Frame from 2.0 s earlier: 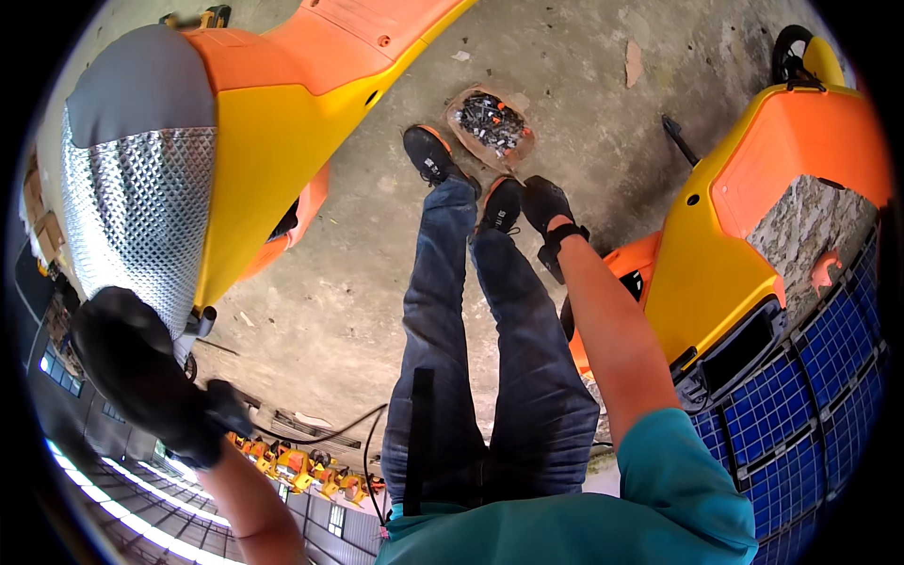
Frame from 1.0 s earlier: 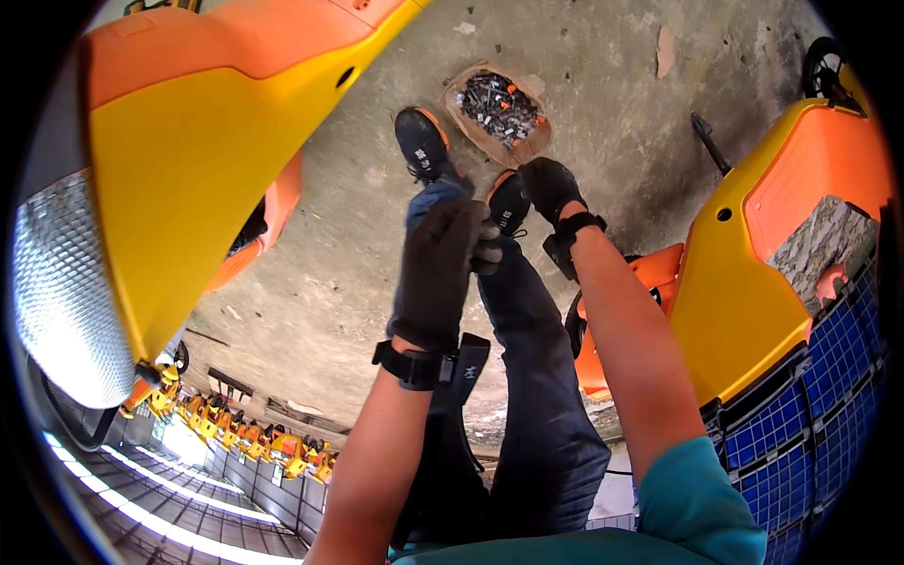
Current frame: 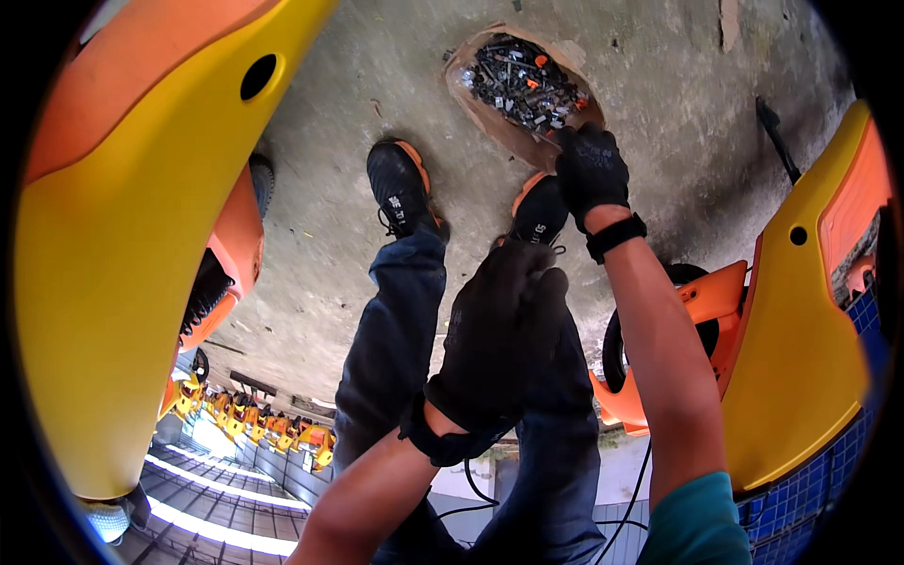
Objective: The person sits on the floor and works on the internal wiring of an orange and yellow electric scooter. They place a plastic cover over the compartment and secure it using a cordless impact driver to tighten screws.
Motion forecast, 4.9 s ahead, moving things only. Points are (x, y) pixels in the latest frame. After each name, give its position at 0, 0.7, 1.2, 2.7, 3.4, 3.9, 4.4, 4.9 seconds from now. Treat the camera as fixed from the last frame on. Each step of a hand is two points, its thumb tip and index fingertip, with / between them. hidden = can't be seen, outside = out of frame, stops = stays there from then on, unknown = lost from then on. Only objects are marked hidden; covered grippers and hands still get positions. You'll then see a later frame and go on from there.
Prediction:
left hand: (556, 277)/(551, 259) (541, 254)/(526, 233) (531, 261)/(519, 243) (507, 247)/(490, 225) (453, 240)/(465, 210) (471, 218)/(474, 211) (487, 229)/(488, 219) (494, 224)/(499, 217)
right hand: (566, 156)/(560, 136) (550, 139)/(553, 142) (544, 109)/(542, 110) (508, 87)/(513, 83) (470, 250)/(472, 216) (545, 116)/(544, 110) (550, 115)/(551, 109) (527, 89)/(534, 80)

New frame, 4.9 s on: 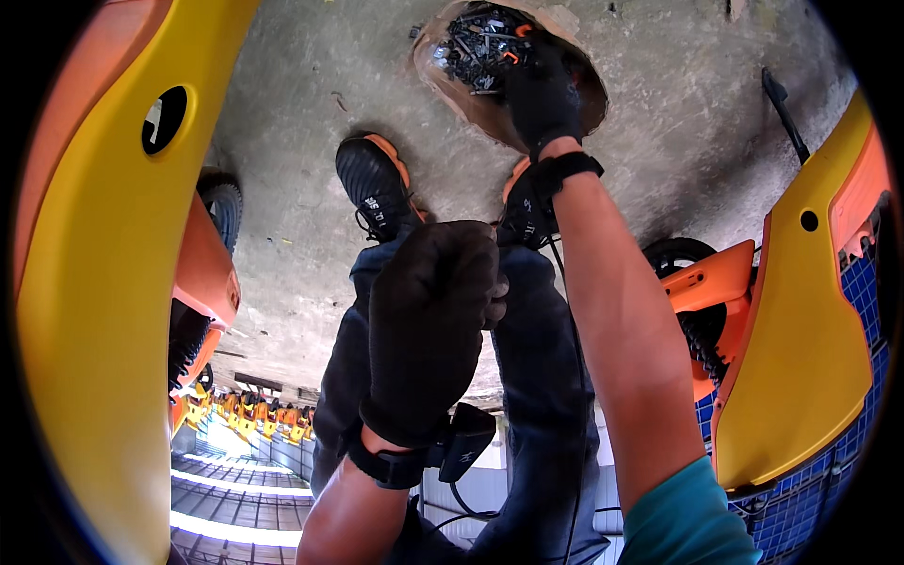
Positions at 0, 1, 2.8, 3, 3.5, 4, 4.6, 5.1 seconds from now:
left hand: (485, 250)/(490, 234) (479, 251)/(489, 239) (478, 251)/(484, 225) (472, 249)/(482, 225) (403, 207)/(469, 200) (365, 204)/(459, 185) (375, 200)/(463, 187) (448, 217)/(465, 181)
right hand: (508, 62)/(516, 52) (491, 127)/(493, 126) (516, 128)/(519, 120) (513, 121)/(517, 113) (523, 107)/(519, 98) (504, 119)/(495, 108) (492, 80)/(502, 83) (554, 143)/(555, 138)

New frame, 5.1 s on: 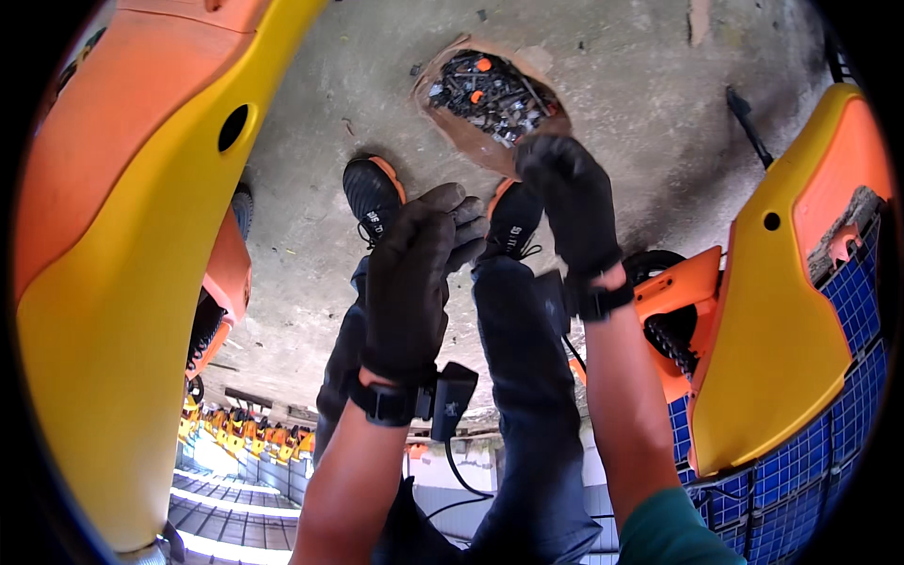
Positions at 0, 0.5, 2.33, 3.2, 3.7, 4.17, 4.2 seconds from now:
left hand: (442, 218)/(456, 192) (496, 351)/(508, 328) unknown
right hand: (525, 163)/(528, 160) (530, 396)/(526, 390) unknown

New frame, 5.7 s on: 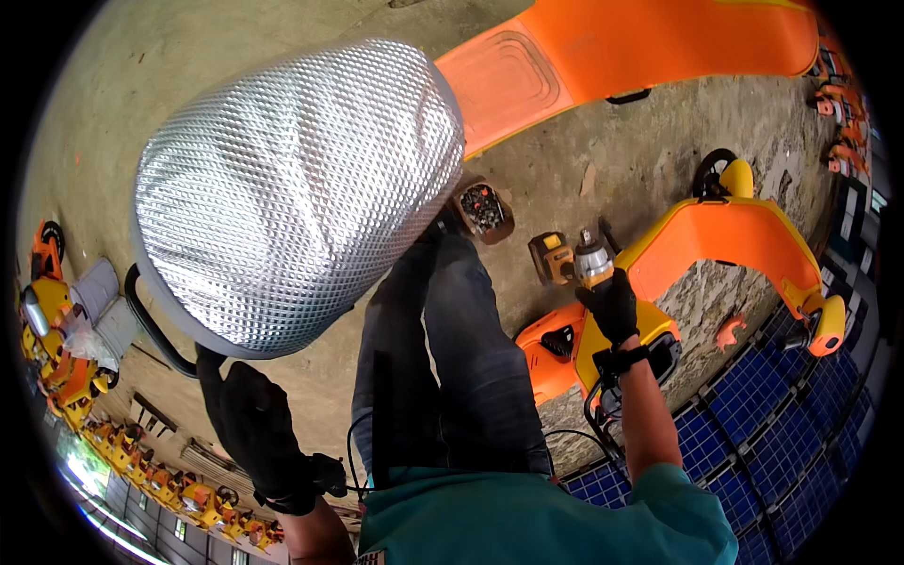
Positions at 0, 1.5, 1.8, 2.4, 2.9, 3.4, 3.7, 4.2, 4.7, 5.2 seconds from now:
yellow and black cordless impact driver: (576, 263) (584, 216) (563, 184) (561, 167) (582, 172) stops
silver and grey scooter seat: (294, 195) (300, 144) stops
left hand: (263, 386)/(252, 372) (552, 275)/(555, 269) (533, 264)/(536, 264) (539, 245)/(544, 242) (532, 206)/(535, 207) (465, 156)/(464, 158) (466, 147)/(464, 147) (478, 143)/(473, 138) (488, 149)/(485, 143) (477, 130)/(475, 128)
right hand: (580, 290)/(603, 275) (582, 237)/(599, 224) (557, 204)/(572, 195) (562, 186)/(575, 177) (586, 185)/(596, 183) (598, 189)/(611, 183) (595, 192)/(602, 184) (574, 194)/(587, 188) (574, 192)/(581, 186) (554, 201)/(551, 197)

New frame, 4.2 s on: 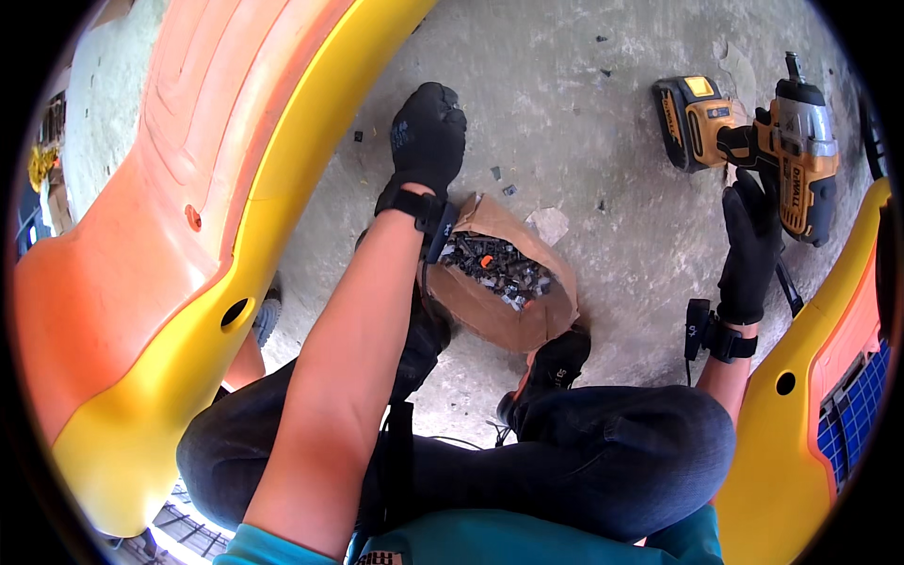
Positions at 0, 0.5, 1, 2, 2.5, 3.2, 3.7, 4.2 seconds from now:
left hand: (460, 110)/(448, 102) (474, 119)/(465, 104) (400, 86)/(407, 81) (382, 235)/(379, 210) (402, 228)/(407, 218) (444, 244)/(453, 238) (490, 209)/(501, 183) (454, 159)/(473, 131)
right hand: (730, 195)/(755, 171) (727, 187)/(739, 165) (684, 224)/(676, 209) (514, 306)/(498, 287) (528, 341)/(514, 313) (471, 265)/(464, 255) (528, 206)/(520, 193) (698, 159)/(733, 134)

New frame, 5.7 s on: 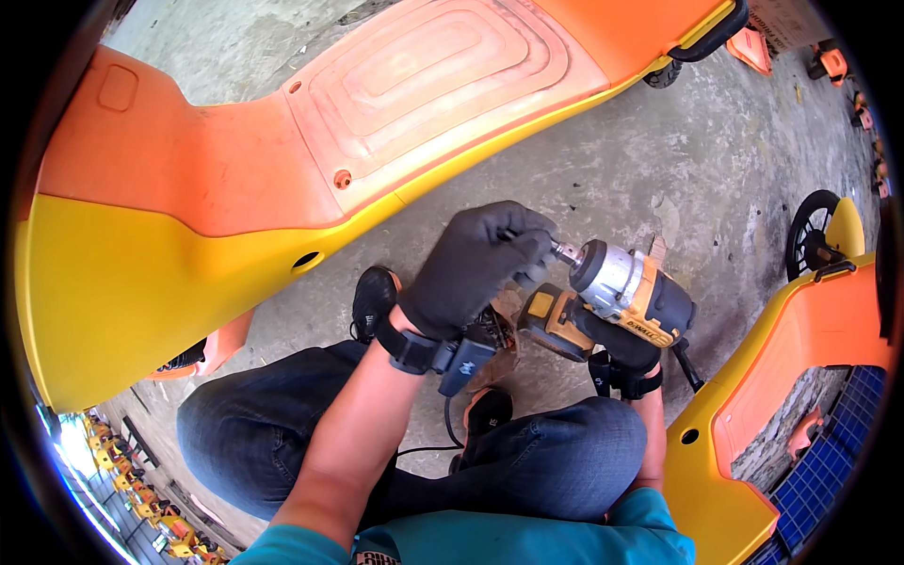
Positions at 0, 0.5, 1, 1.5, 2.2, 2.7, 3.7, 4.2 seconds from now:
yellow and black cordless impact driver: (614, 299) (614, 297) (616, 300) (614, 302) (601, 300) (572, 270) (362, 140) (354, 154)
metal socket adapter with bit: (564, 253) (585, 240) (562, 248) (550, 251) (533, 250) (496, 222) hidden hidden
small dark screw: (507, 234) (523, 230) (533, 230) (518, 235) hidden hidden hidden hidden
left hand: (534, 235)/(544, 227) (505, 218)/(536, 202) (506, 227)/(528, 211) (501, 232)/(519, 220) (494, 230)/(504, 234) (450, 211)/(476, 210) (392, 173)/(394, 158) (391, 167)/(399, 149)
right hand: (581, 319)/(595, 284) (584, 317)/(588, 280) (578, 323)/(589, 288) (579, 329)/(598, 282) (575, 325)/(580, 287) (596, 293)/(578, 265) (452, 173)/(428, 127) (438, 177)/(422, 137)

